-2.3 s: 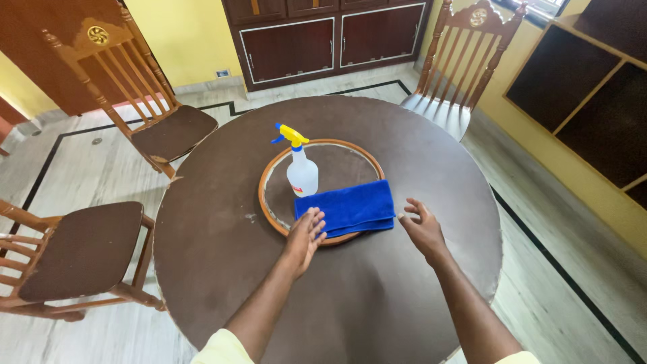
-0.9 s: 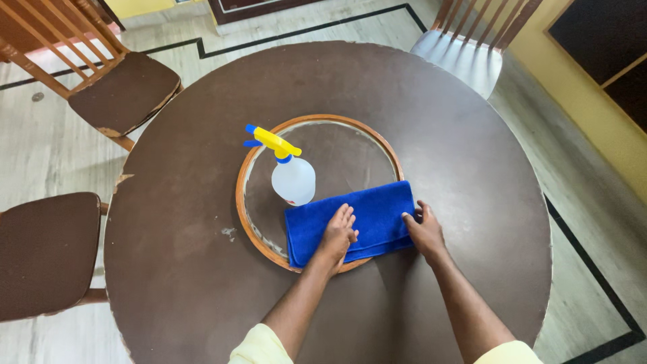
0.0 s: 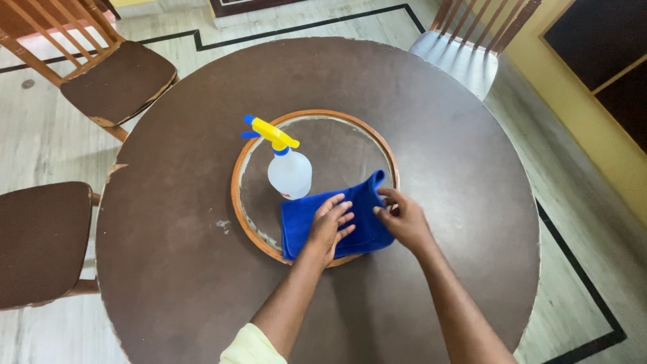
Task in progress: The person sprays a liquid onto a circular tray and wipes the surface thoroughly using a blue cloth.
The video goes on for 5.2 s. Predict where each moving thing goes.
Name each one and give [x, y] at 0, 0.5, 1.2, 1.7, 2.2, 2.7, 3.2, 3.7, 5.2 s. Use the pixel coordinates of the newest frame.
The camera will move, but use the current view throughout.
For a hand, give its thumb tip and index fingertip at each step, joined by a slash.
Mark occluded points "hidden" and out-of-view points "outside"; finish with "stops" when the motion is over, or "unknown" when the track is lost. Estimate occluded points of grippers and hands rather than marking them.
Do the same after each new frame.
blue cloth: [339, 219] [323, 217] [313, 228] [309, 224] [312, 229] [313, 229] [322, 229] [324, 232] [319, 232]
left hand: [346, 205]/[345, 196] [318, 210]/[322, 208] [286, 221]/[276, 212] [316, 230]/[316, 204] [316, 234]/[308, 209] [315, 225]/[306, 203] [322, 228]/[316, 204] [323, 231]/[318, 207] [301, 230]/[278, 222]
right hand: [376, 209]/[379, 190] [330, 225]/[325, 215] [319, 254]/[319, 209] [320, 263]/[318, 208] [312, 268]/[322, 210] [316, 249]/[327, 208] [342, 203]/[334, 192] [333, 201]/[339, 195] [330, 223]/[338, 219]

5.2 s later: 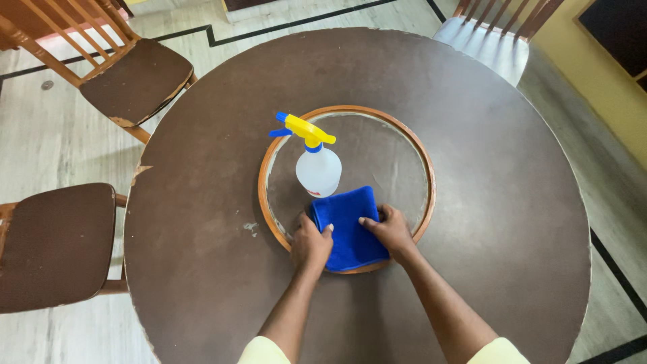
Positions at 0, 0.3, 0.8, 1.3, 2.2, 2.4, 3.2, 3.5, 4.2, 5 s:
blue cloth: [349, 229] [361, 228] [371, 235] [377, 230] [396, 223] [395, 224] [398, 226] [400, 225] stops
left hand: [331, 227]/[306, 219] [335, 219]/[329, 219] [343, 216]/[336, 206] [333, 202]/[321, 185] [333, 156]/[320, 140] [332, 158]/[317, 141] [338, 149]/[309, 124] [330, 155]/[315, 130] [329, 159]/[311, 112] [336, 152]/[341, 114]
right hand: [362, 220]/[369, 216] [380, 219]/[376, 207] [388, 230]/[379, 223] [397, 225]/[384, 223] [419, 218]/[399, 217] [418, 218]/[400, 217] [419, 223]/[400, 221] [421, 221]/[401, 218] stops

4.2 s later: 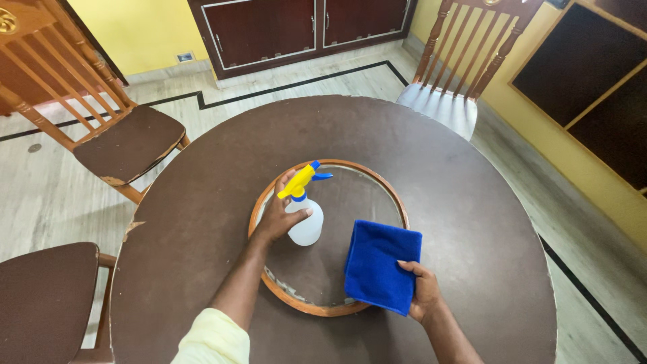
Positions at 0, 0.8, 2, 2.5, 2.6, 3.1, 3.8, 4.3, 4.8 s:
blue cloth: [383, 267] [384, 270] [401, 270] [427, 299] [433, 305] [450, 327] [426, 326] [386, 320] [381, 321]
spray bottle with yellow and blue trigger head: [303, 211] [302, 209] [299, 240] [279, 313] [277, 333] outside outside outside [227, 361]
left hand: [311, 212]/[293, 172] [317, 206]/[319, 173] [309, 220]/[303, 182] [295, 272]/[296, 235] [296, 283]/[298, 248] [304, 337]/[306, 293] [302, 350]/[301, 310] [277, 331]/[282, 300] [265, 299]/[271, 272]
right hand: [400, 262]/[383, 258] [402, 265]/[383, 261] [431, 267]/[408, 257] [461, 303]/[436, 283] [466, 311]/[441, 288] [487, 340]/[460, 310] [458, 334]/[431, 305] [410, 329]/[394, 301] [404, 332]/[391, 303]

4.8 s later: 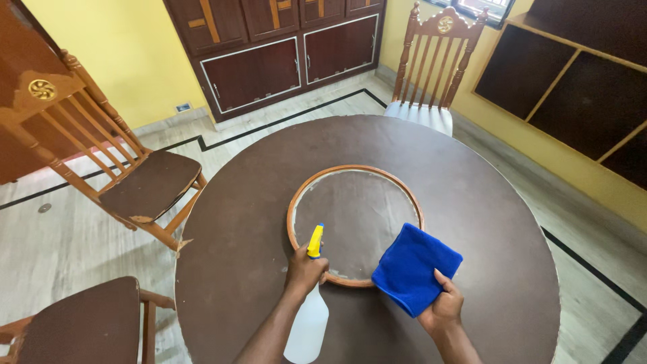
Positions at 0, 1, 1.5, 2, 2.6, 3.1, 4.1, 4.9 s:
blue cloth: [417, 269] [414, 261] [417, 258] [427, 263] [435, 268] [438, 271] [434, 279] [434, 281]
spray bottle with yellow and blue trigger head: [308, 304] [305, 274] [300, 276] [307, 277] [304, 294] [288, 309] [282, 303] [274, 322]
left hand: [323, 264]/[322, 246] [322, 238]/[323, 227] [319, 241]/[322, 228] [330, 246]/[336, 235] [328, 264]/[337, 251] [316, 279]/[324, 272] [302, 264]/[303, 252] [294, 281]/[297, 271]
right hand: [437, 269]/[421, 256] [432, 260]/[418, 250] [435, 258]/[422, 249] [445, 264]/[432, 253] [454, 269]/[439, 257] [458, 273]/[444, 261] [453, 282]/[439, 268] [454, 282]/[441, 268]

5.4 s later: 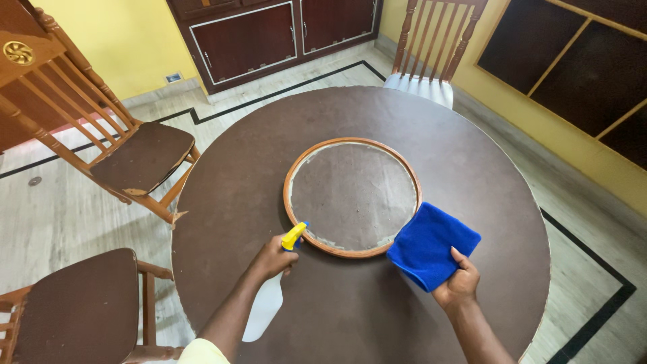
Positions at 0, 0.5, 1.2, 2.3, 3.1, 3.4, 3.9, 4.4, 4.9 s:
blue cloth: [433, 246] [429, 240] [427, 240] [432, 207] [389, 232] [368, 229] [342, 224] [329, 215] [321, 204]
spray bottle with yellow and blue trigger head: [268, 292] [273, 251] [261, 207] stops
left hand: [294, 258]/[300, 242] [286, 230]/[289, 204] [269, 199]/[262, 169] [268, 202]/[269, 186] [264, 206]/[265, 190] stops
right hand: [453, 248]/[440, 234] [448, 240]/[434, 229] [445, 238]/[434, 230] [433, 206]/[433, 200] [366, 250]/[377, 226] [355, 257]/[354, 227] [338, 255]/[326, 227] [318, 242]/[308, 222] [315, 230]/[301, 210]

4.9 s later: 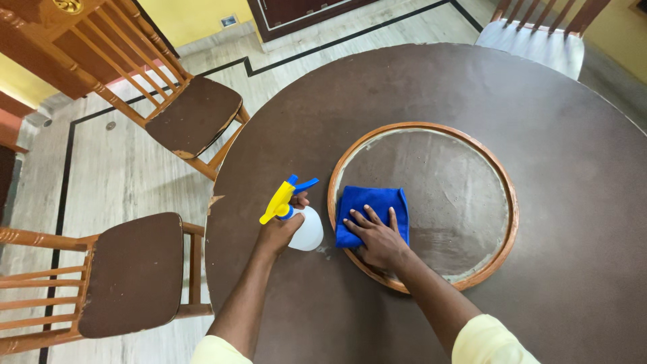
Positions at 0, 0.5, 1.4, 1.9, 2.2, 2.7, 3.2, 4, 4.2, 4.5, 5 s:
blue cloth: [372, 217] [376, 215] [443, 226] [468, 224] [467, 220] [471, 203] [472, 182] [447, 187] [432, 187] [408, 187] [377, 182]
right hand: [361, 251]/[346, 221] [376, 249]/[351, 219] [443, 262]/[416, 227] [455, 253]/[449, 218] [451, 247]/[450, 214] [454, 226]/[453, 196] [466, 205]/[461, 174] [429, 213]/[426, 180] [414, 214]/[411, 181] [393, 214]/[388, 181] [364, 209]/[356, 177]

